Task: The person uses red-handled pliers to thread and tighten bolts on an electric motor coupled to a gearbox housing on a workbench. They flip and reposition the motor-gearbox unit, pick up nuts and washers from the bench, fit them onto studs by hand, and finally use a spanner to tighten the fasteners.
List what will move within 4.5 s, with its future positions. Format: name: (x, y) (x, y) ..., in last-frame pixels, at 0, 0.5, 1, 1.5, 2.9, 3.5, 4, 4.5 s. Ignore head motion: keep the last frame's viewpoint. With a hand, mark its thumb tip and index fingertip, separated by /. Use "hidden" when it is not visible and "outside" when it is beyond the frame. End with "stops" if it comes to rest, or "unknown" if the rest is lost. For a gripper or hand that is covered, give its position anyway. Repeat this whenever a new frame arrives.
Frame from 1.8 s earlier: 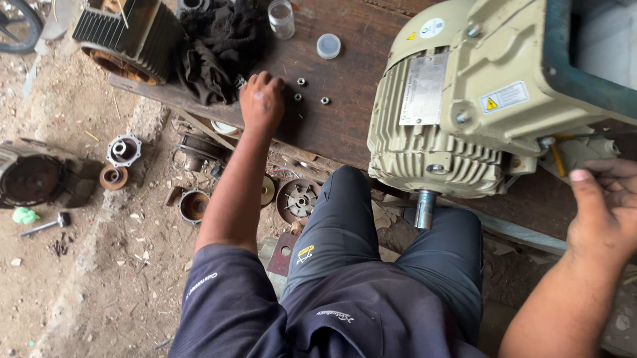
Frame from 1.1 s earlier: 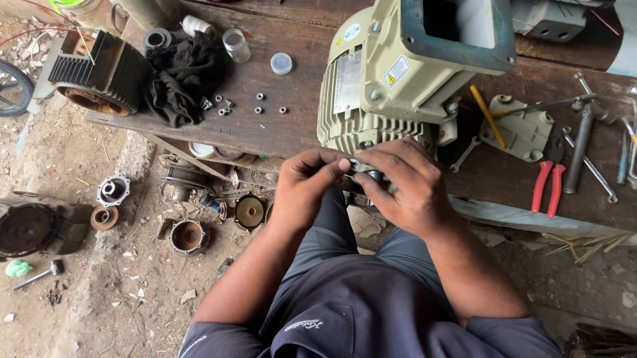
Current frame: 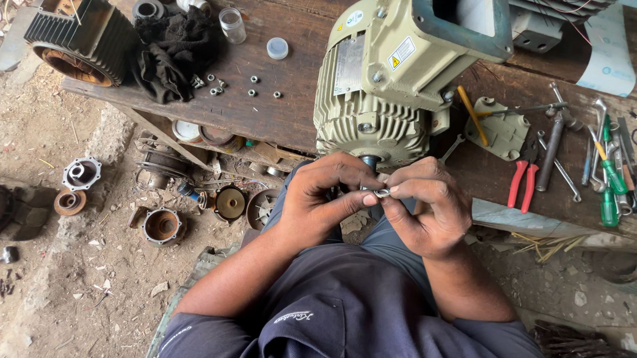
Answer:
small metal washer: (382, 193) (380, 200) (369, 187) (381, 75) (374, 73) stops
left hand: (373, 201)/(377, 184) (370, 210)/(372, 194) (363, 200)/(360, 187) (380, 79)/(376, 68) (222, 89)/(215, 82) (208, 79)/(204, 77) (341, 192)/(340, 182) (302, 105)/(300, 101)
right hand: (382, 191)/(400, 186) (387, 201)/(398, 191) (374, 184)/(383, 175) (425, 166)/(439, 166) (391, 182)/(405, 172) (399, 179)/(411, 167) (357, 194)/(348, 167) (431, 139)/(440, 132)

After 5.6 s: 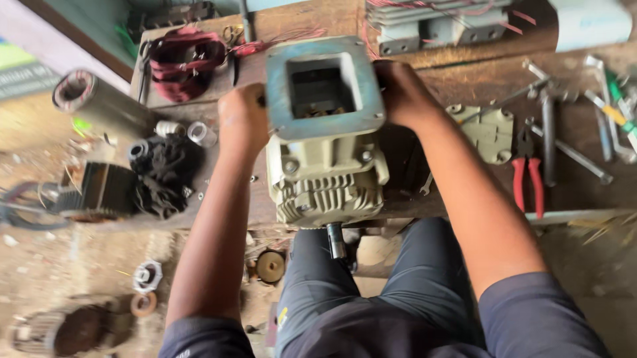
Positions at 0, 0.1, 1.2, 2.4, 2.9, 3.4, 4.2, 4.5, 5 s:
steel hex nut: (200, 197) (200, 197) (200, 197) (272, 178) (290, 163) (292, 158) stops
steel hex nut: (231, 186) (231, 186) (231, 186) (341, 241) (372, 150) stops
left hand: (273, 102)/(268, 96) (279, 100)/(277, 93) (226, 200)/(211, 193) (275, 187)/(266, 172) (295, 168)/(289, 156) (295, 162)/(288, 151) (292, 162)/(279, 153) (292, 164)/(272, 153) (285, 159)/(260, 139)
right hand: (370, 77)/(358, 80) (386, 53)/(365, 65) (278, 275)/(272, 257) (343, 244)/(341, 228) (378, 152)/(378, 140) (370, 151)/(378, 140) (406, 139)/(395, 142) (401, 145)/(389, 136) (420, 148)/(398, 154)

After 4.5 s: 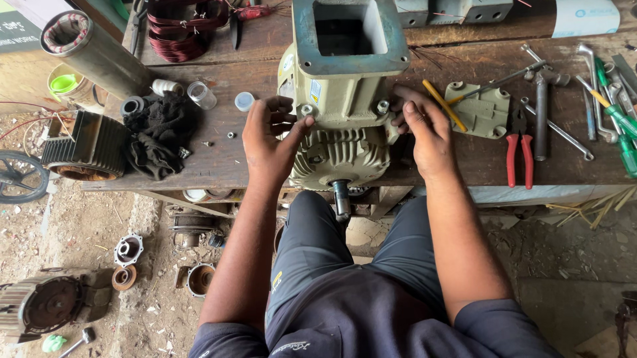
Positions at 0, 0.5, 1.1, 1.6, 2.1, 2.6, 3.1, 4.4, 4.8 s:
steel hex nut: (308, 109) (307, 113) (307, 113) (307, 112) (309, 111) (314, 103) (322, 101) hidden hidden
steel hex nut: (382, 106) (382, 106) (383, 108) (382, 108) (383, 109) (398, 99) (428, 88) hidden hidden
left hand: (305, 117)/(286, 105) (298, 111)/(274, 91) (299, 112)/(275, 93) (295, 111)/(270, 92) (314, 119)/(302, 108) (320, 109)/(312, 94) (332, 106)/(317, 92) (345, 103)/(342, 92) (332, 102)/(331, 79)
right hand: (413, 104)/(400, 97) (432, 107)/(408, 114) (431, 112)/(414, 103) (426, 119)/(422, 101) (395, 118)/(399, 100) (408, 105)/(419, 97) (451, 91)/(451, 87) (455, 88)/(467, 75) (437, 86)/(455, 65)

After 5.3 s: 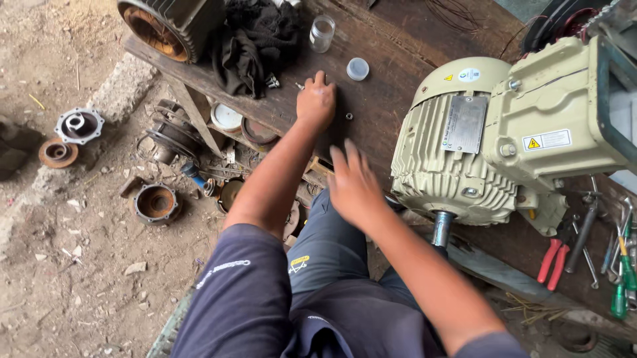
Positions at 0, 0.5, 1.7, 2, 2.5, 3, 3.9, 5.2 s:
steel hex nut: (324, 108) (319, 123) (464, 273) (484, 276) (481, 266) (487, 266) (503, 288) (467, 75)
steel hex nut: (349, 116) hidden (554, 326) (574, 337) (569, 307) (572, 303) (591, 333) hidden
left hand: (330, 93)/(334, 86) (311, 123)/(318, 110) (453, 278)/(462, 261) (475, 280)/(482, 264) (473, 269)/(480, 254) (478, 271)/(486, 256) (492, 301)/(508, 268) (469, 77)/(469, 67)
right hand: (331, 179)/(335, 146) (341, 121)/(341, 111) (535, 317)/(529, 295) (548, 322)/(553, 311) (526, 297)/(548, 288) (525, 292)/(582, 297) (540, 315)/(572, 309) (534, 155)/(542, 152)

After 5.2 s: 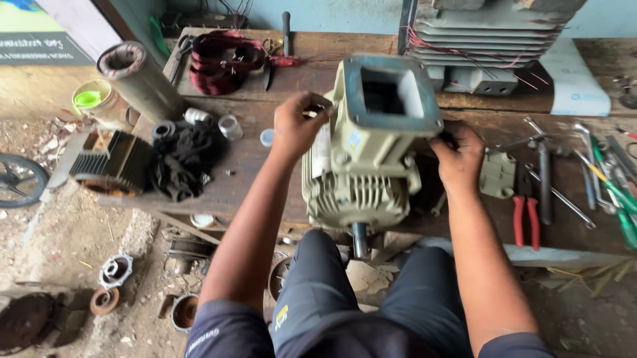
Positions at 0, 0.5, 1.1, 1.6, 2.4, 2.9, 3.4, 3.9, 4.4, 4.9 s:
left hand: (328, 111)/(324, 104) (344, 112)/(345, 100) (340, 106)/(344, 100) (310, 107)/(308, 98) (310, 109)/(311, 99) (323, 105)/(324, 100) (323, 108)/(325, 100) (327, 108)/(326, 99) (318, 109)/(320, 105) (319, 110)/(324, 101)
right hand: (434, 137)/(439, 131) (447, 109)/(444, 105) (438, 108)/(433, 101) (390, 115)/(387, 109) (386, 116)/(389, 103) (393, 114)/(393, 103) (395, 118)/(394, 110) (397, 116)/(397, 101) (403, 115)/(402, 104) (422, 121)/(428, 105)

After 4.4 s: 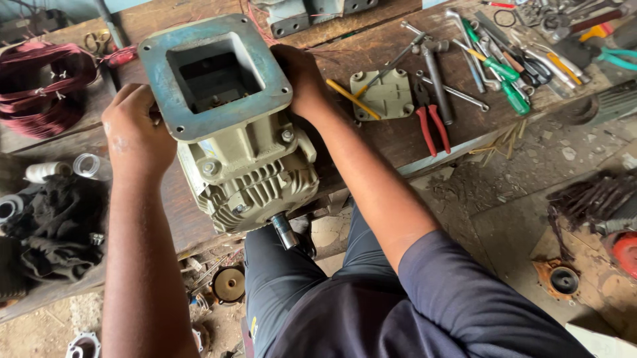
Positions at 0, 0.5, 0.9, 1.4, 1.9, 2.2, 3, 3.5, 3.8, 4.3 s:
steel hex nut: hidden hidden hidden (187, 92) (201, 83) (207, 80) (186, 89) hidden hidden hidden
left hand: (166, 107)/(165, 101) (167, 107)/(166, 94) (182, 98)/(172, 92) (181, 88)/(162, 85) (195, 82)/(170, 76) (199, 75)/(174, 68) (186, 91)/(176, 88) (100, 121)/(107, 111) (80, 128)/(87, 113) (157, 111)/(144, 105)
right hand: (270, 70)/(263, 59) (297, 67)/(295, 46) (309, 60)/(306, 47) (317, 61)/(309, 41) (345, 39)/(337, 26) (334, 38)/(328, 16) (308, 52)/(305, 39) (249, 84)/(229, 63) (240, 81)/(235, 75) (259, 74)/(257, 73)

